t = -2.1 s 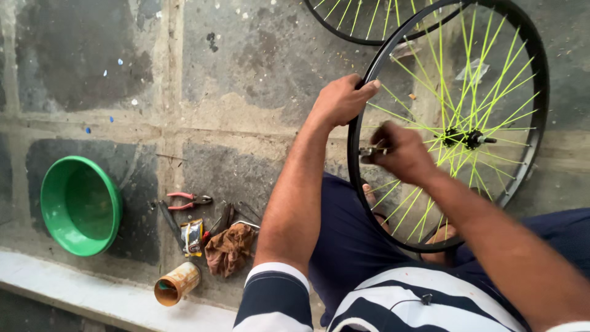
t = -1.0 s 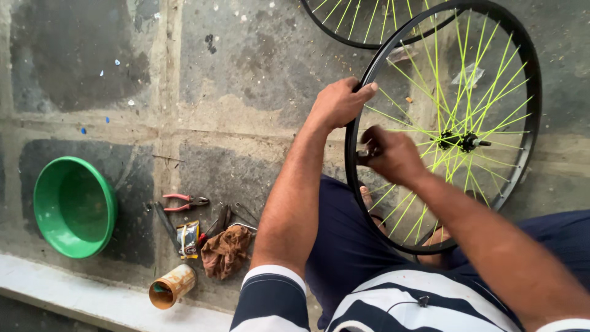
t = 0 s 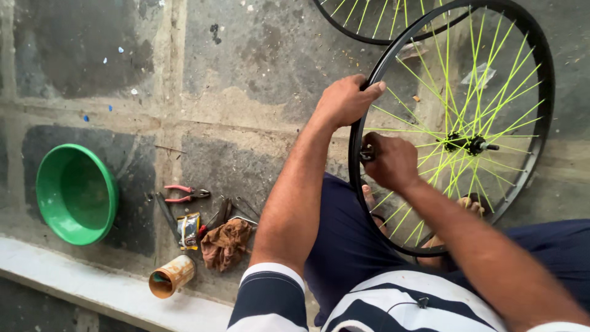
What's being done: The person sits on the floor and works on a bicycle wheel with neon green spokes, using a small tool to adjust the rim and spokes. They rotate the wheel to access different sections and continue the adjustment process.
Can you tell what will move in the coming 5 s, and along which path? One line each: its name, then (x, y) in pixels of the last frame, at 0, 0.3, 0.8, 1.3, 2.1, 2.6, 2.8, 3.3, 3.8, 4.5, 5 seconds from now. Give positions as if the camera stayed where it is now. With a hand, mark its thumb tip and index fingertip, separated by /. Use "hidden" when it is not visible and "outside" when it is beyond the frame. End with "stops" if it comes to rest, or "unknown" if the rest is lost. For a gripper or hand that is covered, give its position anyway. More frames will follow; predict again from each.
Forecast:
small round metal spoke wrench: (367, 153) (370, 154) (368, 156) (369, 173) (368, 146) stops
left hand: (382, 84)/(365, 93) (382, 84)/(363, 95) (384, 81)/(366, 93) (384, 86)/(374, 68) (378, 72)/(365, 96) (380, 75)/(364, 97) (380, 75)/(365, 99) (382, 74)/(367, 96) (382, 74)/(368, 95) (384, 77)/(371, 100) (384, 75)/(368, 96)
right hand: (369, 150)/(370, 138) (371, 151)/(371, 142) (367, 151)/(368, 138) (372, 183)/(366, 172) (370, 140)/(363, 139) (371, 158)/(370, 138) (366, 158)/(365, 148) (374, 156)/(379, 142) (369, 156)/(367, 142) (376, 152)/(376, 142) (366, 163)/(367, 145)

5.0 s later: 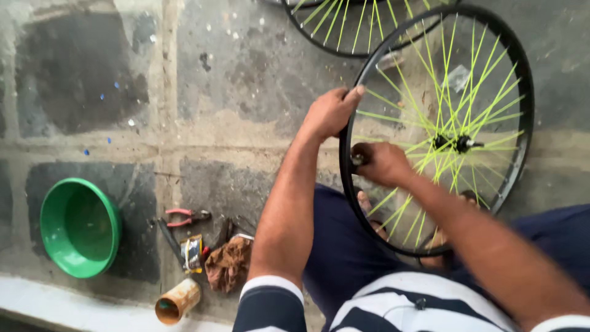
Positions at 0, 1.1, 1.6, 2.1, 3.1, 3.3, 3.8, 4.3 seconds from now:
black bicycle wheel with neon green spokes: (444, 139) (444, 146) (441, 137) (451, 147) (430, 141) stops
small round metal spoke wrench: (357, 160) (359, 163) (361, 147) (403, 195) (365, 175) (360, 174) (358, 179) (355, 182)
left hand: (363, 88)/(351, 108) (366, 91)/(353, 109) (370, 86)/(355, 74) (401, 75)/(407, 96) (373, 103)/(364, 78) (366, 101)/(360, 80) stops
right hand: (355, 172)/(355, 155) (359, 171)/(347, 161) (364, 141)/(360, 142) (407, 208)/(403, 195) (369, 196)/(347, 177) (362, 184)/(358, 172) (364, 195)/(347, 177) (359, 177)/(365, 176)

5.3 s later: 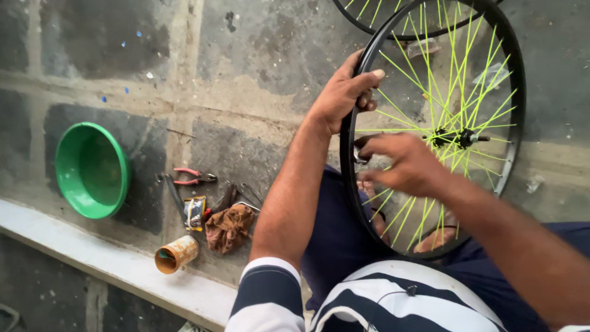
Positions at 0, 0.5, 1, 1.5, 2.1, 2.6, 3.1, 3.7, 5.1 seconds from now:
black bicycle wheel with neon green spokes: (442, 134) (444, 138) (447, 129) (446, 137) (444, 133) (447, 136) (446, 134) (449, 144) (445, 136)
small round metal spoke wrench: (360, 153) (363, 162) (364, 158) (364, 159) (363, 156) (366, 156) (365, 155) (366, 167) (363, 156)
left hand: (382, 78)/(377, 55) (384, 78)/(380, 52) (386, 78)/(383, 56) (384, 76)/(380, 54) (387, 77)/(383, 53) (390, 77)/(385, 51) (389, 77)/(385, 51) (395, 82)/(388, 55) (376, 70)/(374, 66)
right hand: (367, 181)/(368, 161) (365, 166)/(367, 155) (363, 176)/(351, 157) (372, 167)/(368, 158) (366, 170)/(373, 161) (366, 168)/(362, 152) (372, 162)/(365, 144) (372, 176)/(372, 165) (367, 168)/(367, 156)

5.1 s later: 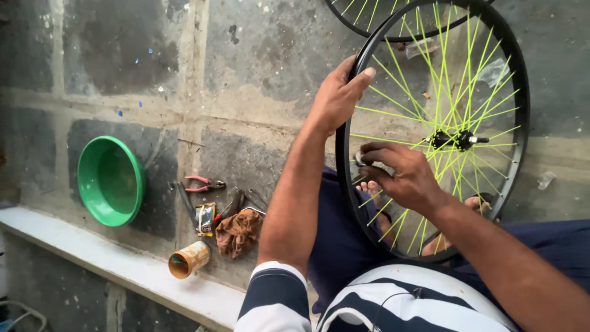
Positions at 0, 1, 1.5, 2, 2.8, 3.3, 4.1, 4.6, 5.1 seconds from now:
black bicycle wheel with neon green spokes: (442, 136) (440, 137) (437, 138) (438, 137) (440, 136) (438, 139) (439, 133) (428, 142) (442, 139)
small round metal spoke wrench: (361, 159) (360, 158) (356, 161) (360, 159) (359, 160) (361, 164) (371, 147) (390, 110) (359, 145)
left hand: (371, 74)/(369, 70) (374, 71)/(369, 63) (373, 70)/(369, 65) (375, 72)/(367, 62) (376, 70)/(368, 61) (373, 68)/(371, 67) (358, 145)/(347, 124) (356, 100)/(337, 72) (361, 88)/(351, 86)
right hand: (365, 171)/(365, 158) (354, 174)/(347, 155) (355, 157)/(358, 141) (362, 181)/(359, 155) (362, 171)/(363, 158) (359, 160)/(364, 150) (370, 161)/(373, 147) (390, 121)/(391, 107) (361, 142)/(355, 138)

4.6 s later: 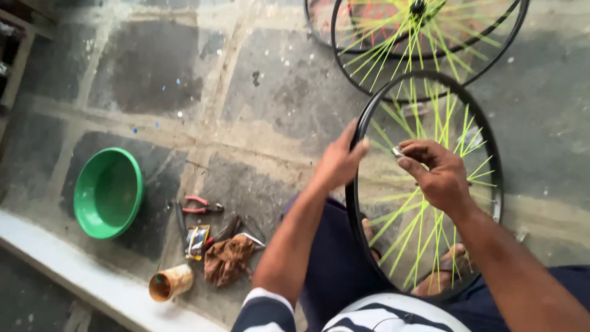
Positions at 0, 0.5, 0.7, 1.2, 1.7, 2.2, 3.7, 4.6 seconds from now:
black bicycle wheel with neon green spokes: (430, 184) (442, 183) (441, 181) stops
small round metal spoke wrench: (398, 152) (367, 180) (367, 185) stops
left hand: (369, 141)/(354, 116) (375, 130)/(365, 129) (375, 128)/(362, 132) (376, 123)/(365, 124) (375, 122)/(367, 126) (377, 124)/(367, 128) (375, 123)/(367, 127) (375, 127)/(366, 132)
right hand: (398, 161)/(399, 150) (369, 178)/(365, 174) (368, 193)/(361, 181) (366, 194)/(370, 190) (358, 185)/(365, 177) (363, 198)/(356, 186) (366, 199)/(356, 180) (359, 193)/(364, 181)

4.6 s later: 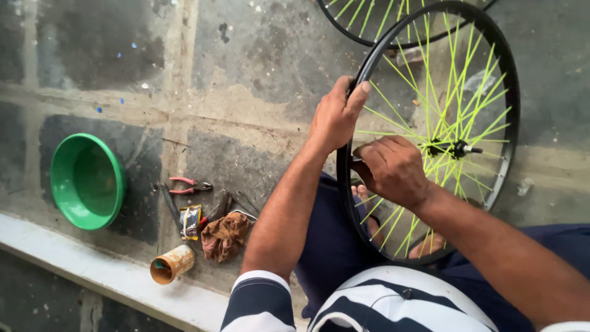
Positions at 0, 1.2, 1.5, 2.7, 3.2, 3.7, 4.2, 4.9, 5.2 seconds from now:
small round metal spoke wrench: (356, 159) (361, 155) (376, 152) (358, 171) (360, 168) (359, 170) (357, 172) (362, 168) (359, 166)
left hand: (364, 89)/(354, 94) (354, 138)/(339, 115) (361, 94)/(352, 89) (367, 90)/(352, 75) (365, 88)/(353, 74) (369, 88)/(356, 73) (368, 90)/(352, 75) (371, 91)/(358, 77) (370, 88)/(359, 74)
right hand: (352, 166)/(357, 153) (360, 148)/(359, 150) (376, 163)/(377, 147) (353, 186)/(344, 167) (353, 177)/(357, 157) (354, 172)/(356, 165) (353, 177)/(353, 163) (359, 174)/(358, 160) (365, 186)/(363, 168)

